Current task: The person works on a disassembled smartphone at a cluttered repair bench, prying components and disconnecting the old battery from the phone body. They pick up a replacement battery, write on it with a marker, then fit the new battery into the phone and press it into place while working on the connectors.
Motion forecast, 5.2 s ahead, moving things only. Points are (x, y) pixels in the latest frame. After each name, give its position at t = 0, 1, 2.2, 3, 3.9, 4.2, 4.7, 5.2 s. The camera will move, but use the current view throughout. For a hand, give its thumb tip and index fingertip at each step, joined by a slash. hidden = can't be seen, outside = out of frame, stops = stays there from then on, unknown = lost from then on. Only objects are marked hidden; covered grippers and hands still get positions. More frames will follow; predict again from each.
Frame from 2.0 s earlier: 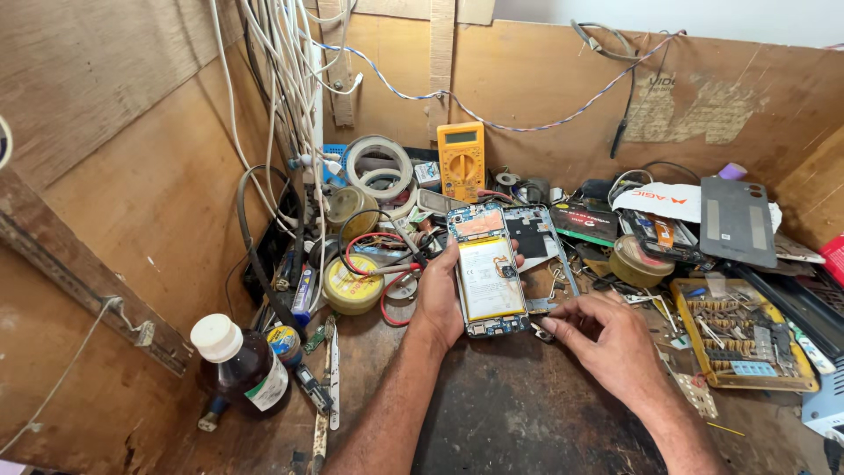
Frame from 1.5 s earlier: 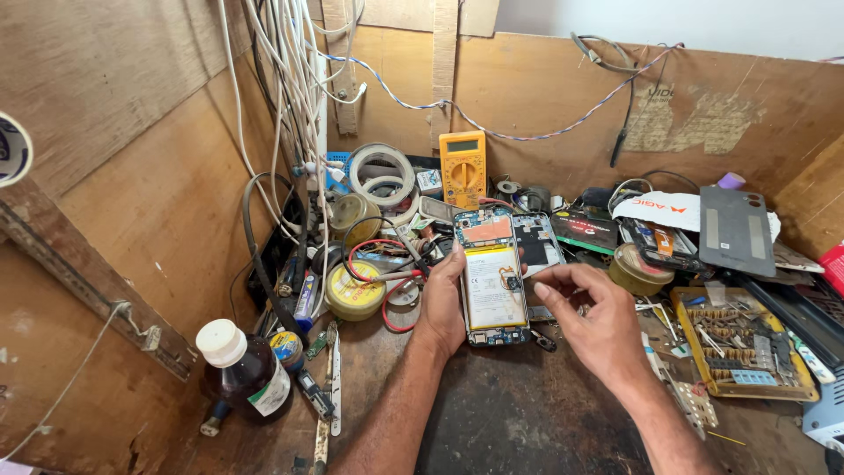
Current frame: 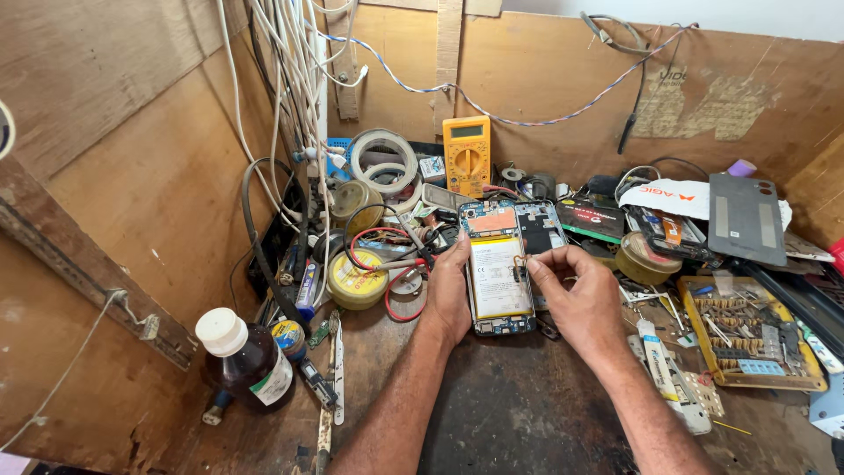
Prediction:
opened smartphone body: (497, 269) (468, 274) (463, 262) (464, 250) (481, 253) (480, 257) (486, 253) (491, 254)
yellow-edged phone battery with black patch: (498, 277) (498, 277) (478, 279) (483, 272) (498, 274) (497, 276) (502, 277) (506, 280)
left hand: (463, 232)/(501, 230) (431, 233)/(479, 235) (425, 218)/(472, 218) (421, 207)/(465, 204) (427, 205)/(497, 202) (427, 210)/(496, 210) (441, 202)/(501, 202) (447, 201)/(511, 207)
right hand: (532, 265)/(536, 269) (545, 271)/(548, 266) (547, 295)/(554, 291) (507, 245)/(517, 237) (530, 261)/(527, 266) (529, 257)/(531, 261) (518, 199)/(514, 198) (528, 195)/(523, 205)

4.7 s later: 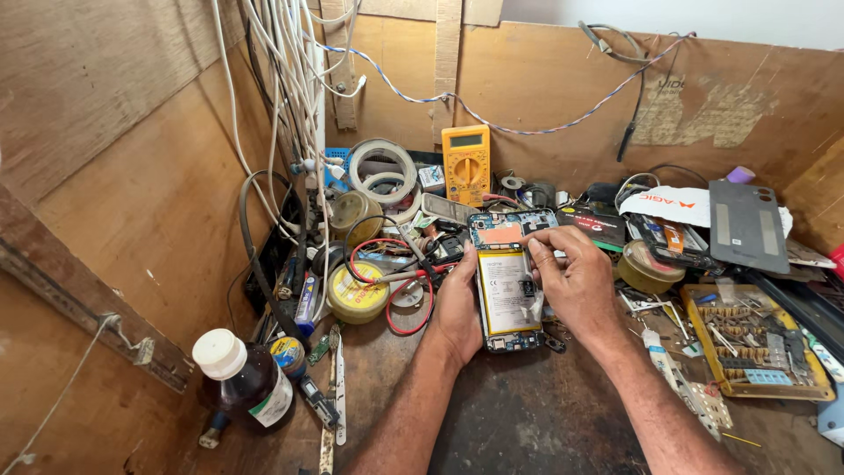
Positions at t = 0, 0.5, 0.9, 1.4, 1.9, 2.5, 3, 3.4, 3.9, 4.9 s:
opened smartphone body: (505, 282) (509, 283) (515, 284) (506, 276) (506, 278) (512, 276) (516, 277) (530, 276) (530, 270) (504, 265)
yellow-edged phone battery with black patch: (508, 292) (510, 294) (516, 293) (510, 284) (509, 285) (515, 283) (519, 284) (532, 283) (534, 278) (509, 272)
white pry tool with blue band: (662, 363) (662, 363) (662, 363) (662, 363) (662, 363) (662, 363) (662, 363) (662, 363) (662, 363) (677, 354)
left hand: (468, 243)/(515, 243) (473, 242)/(523, 246) (478, 243)/(528, 246) (468, 239)/(519, 241) (466, 237)/(522, 242) (472, 236)/(531, 244) (474, 239)/(532, 244) (490, 236)/(544, 247) (496, 234)/(546, 239) (454, 228)/(513, 214)
right hand: (530, 244)/(526, 242) (536, 238)/(532, 245) (542, 237)/(537, 246) (550, 245)/(554, 244) (528, 330)/(534, 317) (535, 338)/(530, 325) (543, 339)/(539, 324) (557, 325)/(571, 318) (552, 324)/(566, 323) (662, 361)/(696, 364)

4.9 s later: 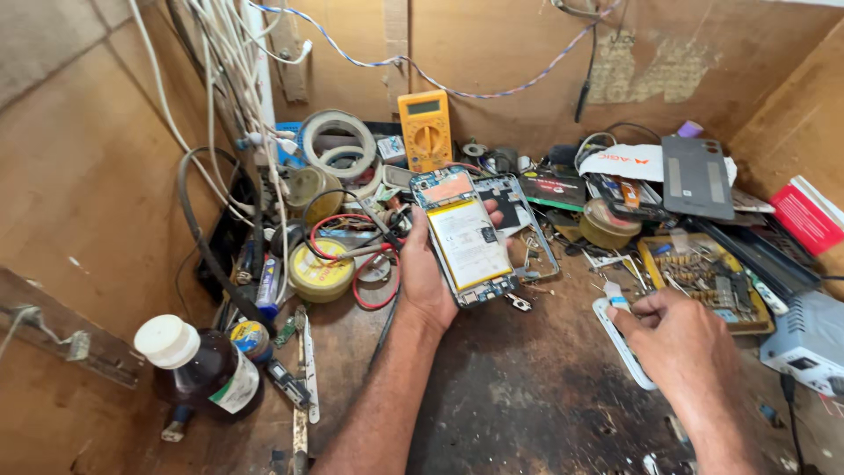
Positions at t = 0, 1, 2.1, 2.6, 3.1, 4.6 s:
opened smartphone body: (463, 236) (474, 215) (483, 238) (464, 229) (471, 234) (496, 246)
yellow-edged phone battery with black patch: (468, 243) (481, 223) (481, 219) (456, 212) (464, 216) (489, 226)
white pry tool with blue band: (620, 305) (582, 278) (521, 174) (513, 190) (517, 205) (557, 239)
left hand: (413, 204)/(468, 187) (396, 189)/(465, 160) (432, 183)/(503, 183) (409, 186)/(467, 176) (415, 191)/(464, 180) (441, 192)/(495, 189)
right hand: (611, 313)/(640, 313) (550, 273)/(552, 292) (480, 150)/(493, 163) (511, 191)/(509, 190) (504, 197)/(507, 185) (542, 215)/(533, 215)

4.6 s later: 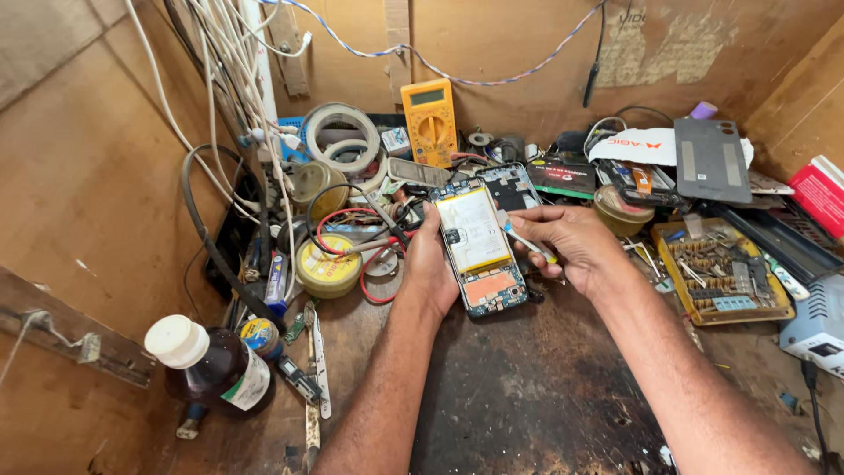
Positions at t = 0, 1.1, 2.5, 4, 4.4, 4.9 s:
opened smartphone body: (479, 248) (478, 249) (468, 252) (462, 253) (466, 262) (467, 253)
yellow-edged phone battery with black patch: (472, 231) (470, 230) (460, 234) (450, 231) (452, 231) (493, 209)
white pry tool with blue band: (527, 243) (531, 254) (654, 300) stops
left hand: (429, 202)/(477, 198) (422, 203)/(485, 194) (411, 208)/(474, 199) (395, 206)/(460, 197) (401, 212)/(456, 201) (406, 208)/(459, 192)
right hand: (517, 221)/(510, 221) (521, 231)/(509, 229) (497, 224)/(493, 231) (458, 238)/(470, 241) (460, 230)/(479, 235) (517, 204)/(520, 213)

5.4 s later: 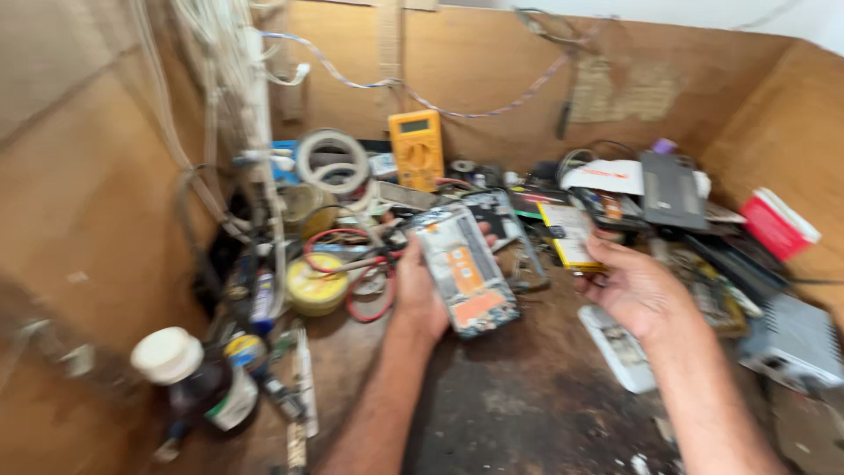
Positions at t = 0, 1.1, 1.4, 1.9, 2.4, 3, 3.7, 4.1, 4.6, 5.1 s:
opened smartphone body: (463, 269) (432, 312) (428, 302) (432, 325) (414, 400) (436, 405) (477, 447) (456, 404) (475, 415) outside
yellow-edged phone battery with black patch: (572, 236) (745, 181) (738, 173) (740, 183) (745, 197) stops
left hand: (408, 229)/(468, 217) (334, 223)/(441, 209) (337, 220)/(439, 202) (328, 247)/(435, 222) (261, 297)/(410, 259) (175, 297)/(371, 283) (427, 416)/(468, 352) (354, 330)/(451, 323) (436, 440)/(437, 345) outside/(469, 372)
right hand: (594, 239)/(590, 233) outside (840, 115)/outside (836, 135)/outside outside/(547, 443) (624, 410)/(602, 408) (622, 319)/(620, 293) (539, 444)/(595, 399) (606, 424)/(605, 415) outside

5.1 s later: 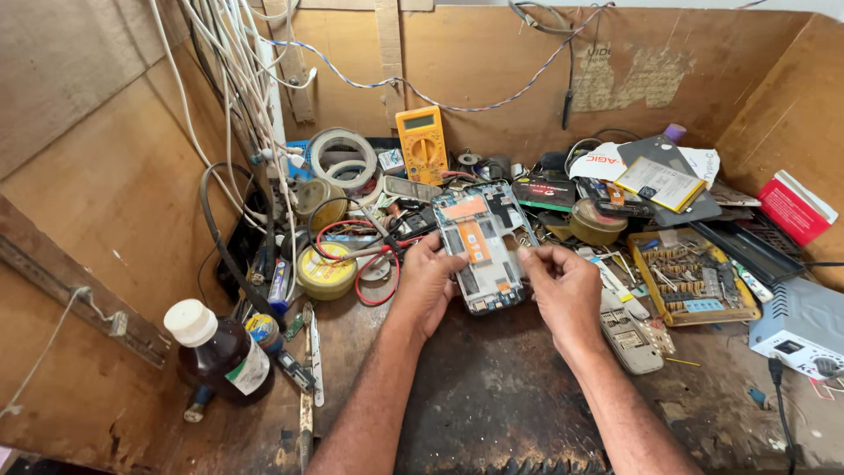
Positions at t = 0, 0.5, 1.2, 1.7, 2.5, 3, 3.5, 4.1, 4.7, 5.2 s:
opened smartphone body: (483, 251) (429, 250) (477, 270) (463, 275) (432, 293) stops
replacement battery in clear wrapper: hidden hidden outside outside outside outside outside (242, 295) (477, 227) (453, 251)
left hand: (465, 255)/(467, 227) (412, 249)/(421, 231) (461, 264)/(444, 257) (449, 276)/(434, 273) (389, 356)/(377, 312) outside outside (23, 447)/outside (469, 266)/(464, 256) (439, 266)/(430, 251)
right hand: (524, 251)/(521, 256) (532, 268)/(541, 270) (527, 272)/(536, 272) (512, 277)/(523, 278) (510, 271)/(519, 274) (509, 278)/(519, 281) (504, 277)/(511, 280) (509, 273)/(516, 273) (526, 238)/(503, 254) (479, 263)/(475, 284)

